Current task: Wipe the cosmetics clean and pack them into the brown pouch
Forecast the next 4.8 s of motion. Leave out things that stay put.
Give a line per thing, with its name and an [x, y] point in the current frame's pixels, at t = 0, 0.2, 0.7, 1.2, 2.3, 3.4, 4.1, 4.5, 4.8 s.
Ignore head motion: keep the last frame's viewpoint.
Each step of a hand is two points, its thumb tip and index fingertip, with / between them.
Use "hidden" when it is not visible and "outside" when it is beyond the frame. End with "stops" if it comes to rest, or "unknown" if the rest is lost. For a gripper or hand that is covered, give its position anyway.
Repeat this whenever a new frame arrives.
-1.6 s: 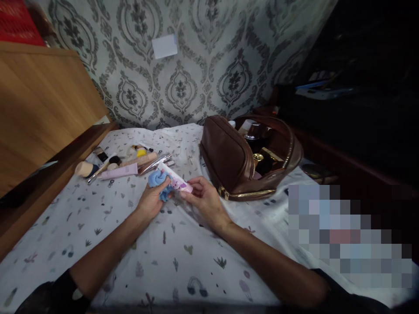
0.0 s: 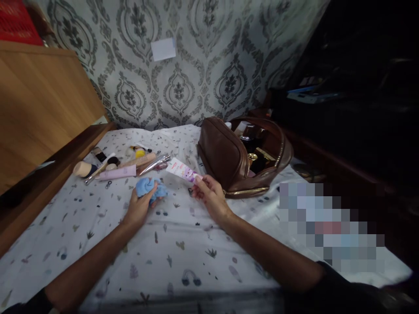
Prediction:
blue cleaning cloth: [149, 188] [136, 195] [179, 187] [174, 197] [250, 201] [252, 214] stops
white and pink cream tube: [183, 172] [182, 177] [191, 184] [188, 188] [296, 121] hidden [269, 160] [264, 166] [262, 167]
left hand: [160, 180]/[157, 187] [148, 187]/[146, 194] [179, 190]/[186, 171] [174, 198]/[173, 196] [241, 180]/[259, 172] [253, 197]/[269, 188] [251, 202]/[268, 189] [253, 197]/[268, 189] [251, 197]/[267, 189]
right hand: [196, 177]/[196, 183] [195, 179]/[197, 184] [192, 186]/[192, 188] [198, 185]/[195, 188] [327, 109]/[318, 104] unknown

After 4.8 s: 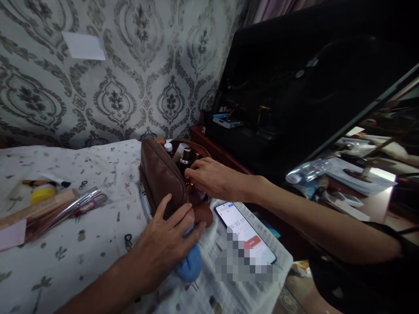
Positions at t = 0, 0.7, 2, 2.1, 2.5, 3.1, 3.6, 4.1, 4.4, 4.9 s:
blue cleaning cloth: [190, 263] [188, 261] [80, 279] [65, 275] [13, 245] outside [66, 212] [79, 222] [88, 248] [85, 231]
white and pink cream tube: [198, 194] [199, 185] stops
small lip gloss with shiny cap: [90, 204] [90, 204] [90, 204] [90, 204] [90, 204] [90, 204] [93, 201] [95, 203] [114, 212] [97, 231]
left hand: [190, 238]/[203, 223] [185, 240]/[204, 223] [78, 279]/[92, 264] [61, 270]/[84, 246] outside/[12, 233] outside/[1, 223] [79, 214]/[86, 204] [81, 219]/[86, 212] [102, 237]/[105, 226] [103, 221]/[103, 216]
right hand: [192, 181]/[191, 185] [202, 182]/[206, 179] [82, 286]/[70, 282] [66, 281]/[57, 272] [79, 268]/[70, 270] [81, 268]/[70, 275] [84, 268]/[70, 271] [90, 231]/[101, 219] [102, 218]/[104, 225] [90, 244]/[92, 248]

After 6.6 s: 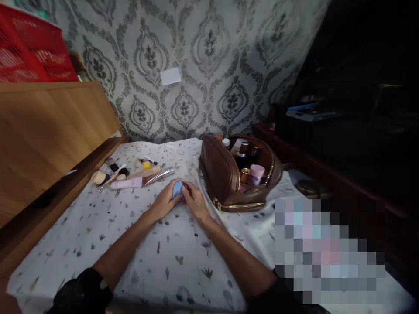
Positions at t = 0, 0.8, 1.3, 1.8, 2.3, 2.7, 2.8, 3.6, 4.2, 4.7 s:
blue cleaning cloth: [177, 189] [170, 190] [167, 193] [168, 199] [165, 199] [166, 197] [166, 197] [165, 198] [184, 191] [202, 176]
small lip gloss with shiny cap: [184, 188] [182, 184] [181, 186] [179, 188] [182, 186] [182, 184] [181, 184] [188, 177] [201, 184] [223, 172]
left hand: [182, 194]/[182, 181] [176, 190]/[176, 190] [173, 184]/[176, 191] [176, 188]/[177, 188] [175, 192]/[177, 185] [175, 186]/[174, 184] [175, 185]/[174, 184] [173, 185]/[173, 184] [192, 181]/[196, 181] [213, 167]/[213, 173]
right hand: [181, 187]/[179, 184] [187, 180]/[187, 179] [186, 182]/[189, 178] [175, 191]/[179, 184] [185, 182]/[186, 181] [181, 184]/[184, 182] [181, 186]/[181, 183] [190, 181]/[190, 178] [202, 185]/[203, 180] [223, 170]/[224, 164]

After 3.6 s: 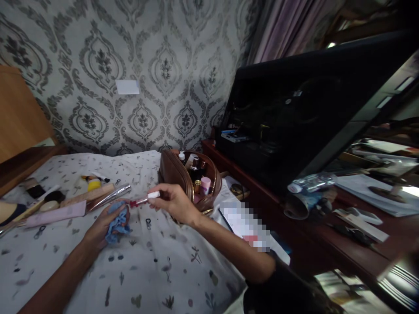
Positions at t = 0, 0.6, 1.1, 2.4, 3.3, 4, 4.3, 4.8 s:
blue cleaning cloth: [118, 223] [141, 212] [160, 192] [171, 191] stops
small lip gloss with shiny cap: [144, 199] [157, 204] [175, 189] [195, 165] [190, 165] [189, 162] stops
left hand: [128, 206]/[128, 203] [149, 200]/[154, 198] [169, 183]/[170, 188] [168, 191]/[184, 180] stops
right hand: [147, 200]/[147, 196] [160, 202]/[160, 197] [178, 187]/[179, 180] [198, 173]/[195, 171] [194, 168]/[191, 167] [192, 168]/[188, 165] [191, 167]/[188, 165] [192, 166]/[188, 162]

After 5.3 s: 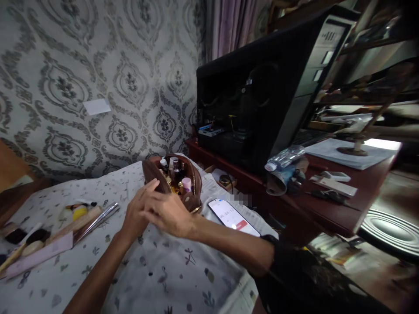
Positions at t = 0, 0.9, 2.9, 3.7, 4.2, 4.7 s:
blue cleaning cloth: [124, 215] [78, 237] hidden hidden [73, 212] [110, 231]
small black and gold cosmetic bottle: [75, 207] [75, 207] hidden hidden [87, 206] [122, 229]
left hand: [152, 201]/[157, 185] [79, 235]/[85, 230] unknown

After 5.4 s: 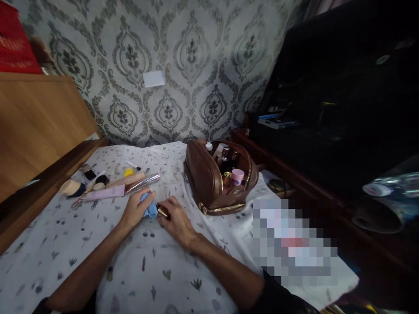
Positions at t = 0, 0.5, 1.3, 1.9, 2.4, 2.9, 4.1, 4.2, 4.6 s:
blue cleaning cloth: [149, 206] [148, 204] [153, 208] [154, 210] [149, 208] [150, 209] [167, 195] [165, 189] [167, 195]
small black and gold cosmetic bottle: [162, 211] [161, 208] [160, 212] [168, 198] [164, 200] [163, 198] [185, 193] [181, 197] [178, 202]
left hand: [155, 192]/[147, 203] [153, 190]/[152, 197] [159, 195]/[162, 196] [162, 195]/[161, 197] [155, 196]/[153, 193] [156, 199]/[156, 188] [171, 184]/[168, 178] [170, 184]/[166, 176] [173, 195]/[173, 189]
right hand: [161, 217]/[155, 211] [159, 215]/[157, 201] [157, 216]/[162, 210] [166, 199]/[169, 194] [163, 203]/[167, 199] [165, 201]/[167, 197] [185, 195]/[184, 190] [179, 197]/[179, 192] [173, 203]/[174, 201]

